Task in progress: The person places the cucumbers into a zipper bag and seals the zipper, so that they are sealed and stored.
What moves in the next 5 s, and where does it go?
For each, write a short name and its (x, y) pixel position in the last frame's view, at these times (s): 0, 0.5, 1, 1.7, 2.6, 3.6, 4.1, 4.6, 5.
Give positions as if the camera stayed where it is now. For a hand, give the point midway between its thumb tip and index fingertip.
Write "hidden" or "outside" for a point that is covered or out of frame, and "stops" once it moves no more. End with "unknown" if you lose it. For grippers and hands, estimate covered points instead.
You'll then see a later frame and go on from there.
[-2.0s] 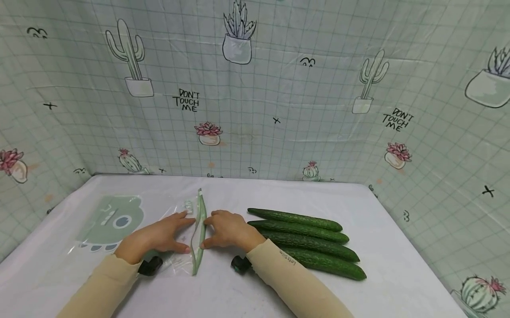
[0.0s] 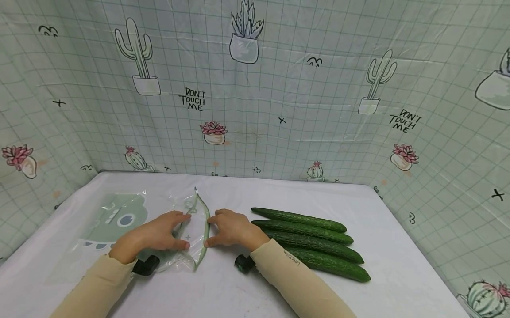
thick green cucumber: (315, 261) (315, 261) (315, 261) (315, 261) (315, 261) (314, 260) (312, 260) (285, 251) (258, 241)
left hand: (195, 230) (195, 227) (196, 214) (198, 219) (199, 222) (200, 222) (200, 222) (205, 224) (206, 225)
right hand: (210, 231) (210, 231) (210, 231) (209, 231) (255, 231) (300, 258) (298, 259) (273, 249) (247, 238)

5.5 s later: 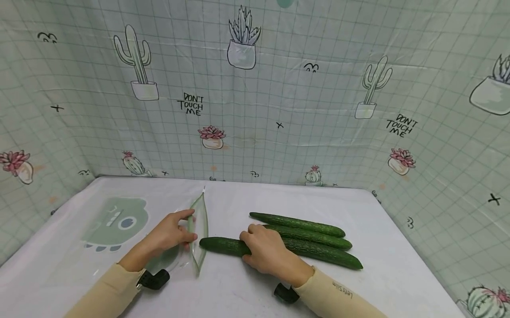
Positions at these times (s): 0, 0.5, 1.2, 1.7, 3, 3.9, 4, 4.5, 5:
thick green cucumber: (257, 250) (238, 253) (225, 253) (226, 254) (203, 249) (170, 246) (169, 246) (161, 242) (160, 243)
left hand: (199, 222) (199, 216) (198, 214) (197, 215) (198, 213) stops
right hand: (244, 248) (230, 251) (222, 253) (243, 258) (231, 252) (215, 248) (215, 249) (207, 245) (208, 248)

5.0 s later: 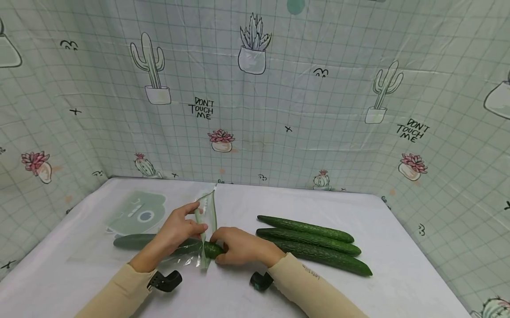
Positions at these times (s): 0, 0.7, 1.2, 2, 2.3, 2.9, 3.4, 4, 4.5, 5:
thick green cucumber: (170, 243) (158, 243) (158, 242) (153, 238) (145, 235) stops
dark green cucumber: (316, 254) (316, 254) (316, 254) (316, 254) (316, 254) (316, 254) (316, 254) (313, 253) (313, 254) (272, 245)
right hand: (217, 250) (210, 247) (218, 251) (214, 253) (210, 252) (228, 249) (274, 242) (310, 251) (310, 254) (273, 245)

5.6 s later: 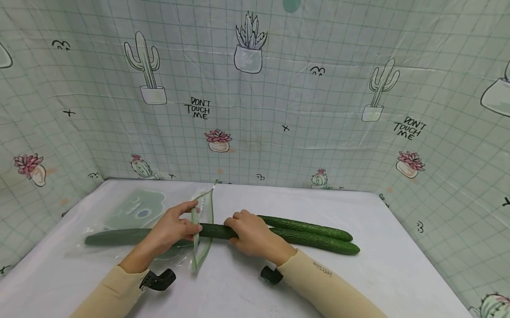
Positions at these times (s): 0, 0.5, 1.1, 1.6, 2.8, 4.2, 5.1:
dark green cucumber: (233, 233) (216, 232) (220, 233) (214, 231) (185, 228) (155, 224) (146, 224)
right hand: (230, 232) (219, 231) (247, 238) (241, 233) (231, 231) (207, 226) (201, 226)

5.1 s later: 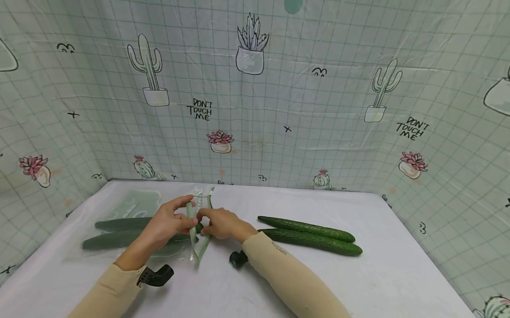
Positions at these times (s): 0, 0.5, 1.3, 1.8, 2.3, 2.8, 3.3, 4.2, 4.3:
slender green cucumber: (310, 239) (310, 239) (310, 239) (310, 239) (309, 240) (309, 242) (290, 240) (227, 215) (220, 215)
right hand: (203, 226) (203, 227) (258, 230) (293, 236) (318, 241) (317, 243) (299, 240) (237, 216) (232, 216)

